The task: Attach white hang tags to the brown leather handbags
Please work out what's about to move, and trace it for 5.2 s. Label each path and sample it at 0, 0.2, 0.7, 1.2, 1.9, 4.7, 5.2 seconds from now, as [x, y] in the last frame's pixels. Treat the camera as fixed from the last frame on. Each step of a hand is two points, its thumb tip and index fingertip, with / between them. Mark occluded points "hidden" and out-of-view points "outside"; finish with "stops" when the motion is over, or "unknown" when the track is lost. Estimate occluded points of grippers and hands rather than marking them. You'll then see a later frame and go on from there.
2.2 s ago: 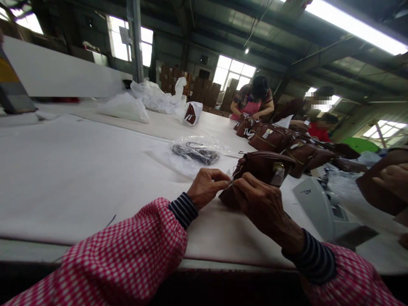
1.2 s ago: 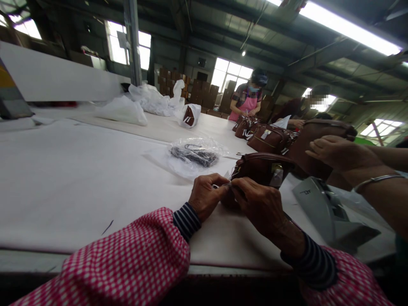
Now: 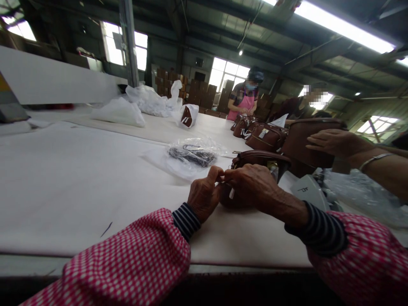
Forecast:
small white tag: [222, 178] [221, 178] [222, 180] [222, 181] [224, 182] [228, 182] [229, 182]
left hand: [224, 183]/[222, 176] [225, 182]/[223, 175] [225, 183]/[226, 180] [223, 184]/[225, 183] [225, 187]/[227, 193] [232, 184]/[224, 188] [233, 182]/[222, 186]
right hand: [231, 181]/[231, 184] [234, 182]/[231, 183] [237, 185]/[226, 181] [236, 187]/[234, 190] [228, 192]/[231, 191] [368, 220]/[376, 224] [368, 231]/[375, 240]

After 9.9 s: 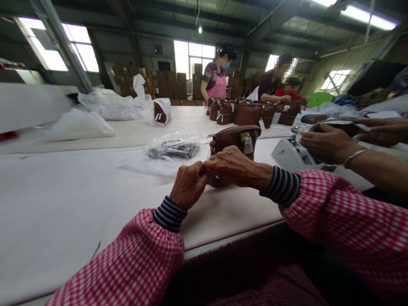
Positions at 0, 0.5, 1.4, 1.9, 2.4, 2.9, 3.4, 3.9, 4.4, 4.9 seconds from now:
small white tag: hidden hidden hidden hidden [211, 172] [220, 168] [221, 169] [213, 168] [206, 166] [205, 167]
left hand: [207, 172]/[207, 178] [208, 175]/[209, 179] [207, 174]/[207, 179] [211, 170]/[207, 177] [213, 179]/[211, 178] [218, 172]/[217, 184] [214, 169]/[208, 168] [213, 173]/[206, 173] [209, 170]/[206, 172] [205, 172]/[205, 172]
right hand: [212, 168]/[211, 170] [209, 174]/[213, 175] [215, 169]/[213, 171] [213, 174]/[211, 170] [241, 187]/[233, 179] [248, 194]/[243, 193] [251, 190]/[246, 192] [256, 134]/[252, 125] [255, 136]/[256, 138] [255, 137]/[251, 137]

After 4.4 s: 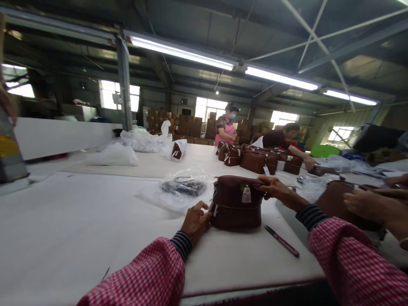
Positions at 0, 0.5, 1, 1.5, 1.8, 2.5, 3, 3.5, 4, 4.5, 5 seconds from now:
small white tag: hidden hidden hidden hidden hidden hidden hidden hidden hidden [197, 190] [187, 207]
left hand: [213, 211]/[210, 212] [209, 212]/[209, 212] [210, 183]/[212, 184] [224, 176]/[222, 171] [224, 175]/[220, 172] [221, 176]/[218, 173] [219, 176]/[218, 174] [221, 175]/[217, 173] [220, 175]/[218, 173] [201, 167]/[207, 176] [190, 189]/[197, 192]
right hand: [254, 186]/[256, 187] [254, 186]/[251, 185] [243, 180]/[241, 181] [239, 173]/[237, 169] [234, 173]/[231, 174] [224, 174]/[226, 176] [221, 173]/[222, 175] [223, 171]/[222, 169] [225, 187]/[219, 186] [220, 196]/[217, 195] [189, 213]/[191, 213]

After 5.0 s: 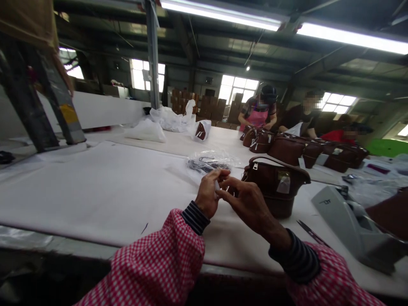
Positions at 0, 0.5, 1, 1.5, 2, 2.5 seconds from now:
small white tag: [217, 186] [218, 190] [220, 192] [229, 182] [243, 187] [248, 178]
left hand: [220, 169]/[227, 173] [217, 164]/[229, 177] [222, 168]/[225, 185] [226, 167]/[224, 182] [245, 184]/[238, 188] [252, 178]/[241, 180]
right hand: [219, 192]/[221, 192] [219, 193]/[221, 198] [220, 195]/[224, 200] [234, 184]/[234, 191] [247, 181]/[245, 188] [263, 171]/[255, 165]

